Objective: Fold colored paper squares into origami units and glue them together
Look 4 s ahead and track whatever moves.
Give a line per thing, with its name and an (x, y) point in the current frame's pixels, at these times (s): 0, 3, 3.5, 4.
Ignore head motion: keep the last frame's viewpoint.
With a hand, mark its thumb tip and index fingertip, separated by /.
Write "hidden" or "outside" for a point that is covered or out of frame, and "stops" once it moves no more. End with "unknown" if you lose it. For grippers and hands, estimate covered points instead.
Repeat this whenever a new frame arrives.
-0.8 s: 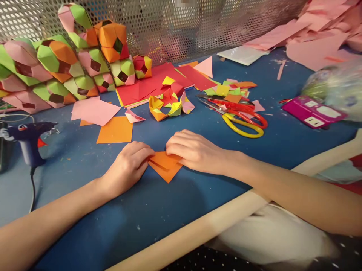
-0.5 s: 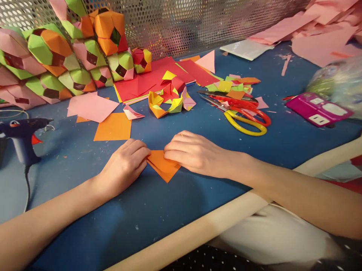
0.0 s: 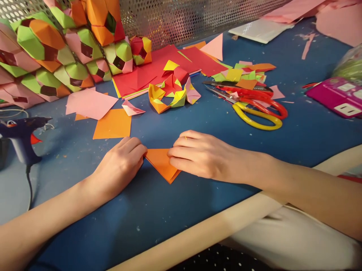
folded orange paper: (165, 163) (170, 167) stops
left hand: (143, 154)/(146, 157) (162, 177)/(165, 161) stops

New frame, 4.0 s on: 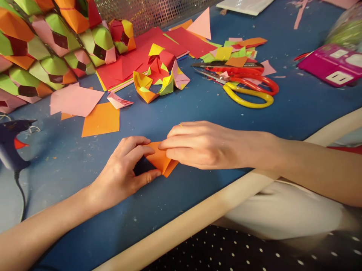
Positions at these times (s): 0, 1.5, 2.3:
left hand: (155, 169)/(155, 153) (140, 153)/(152, 152) (138, 152)/(150, 153)

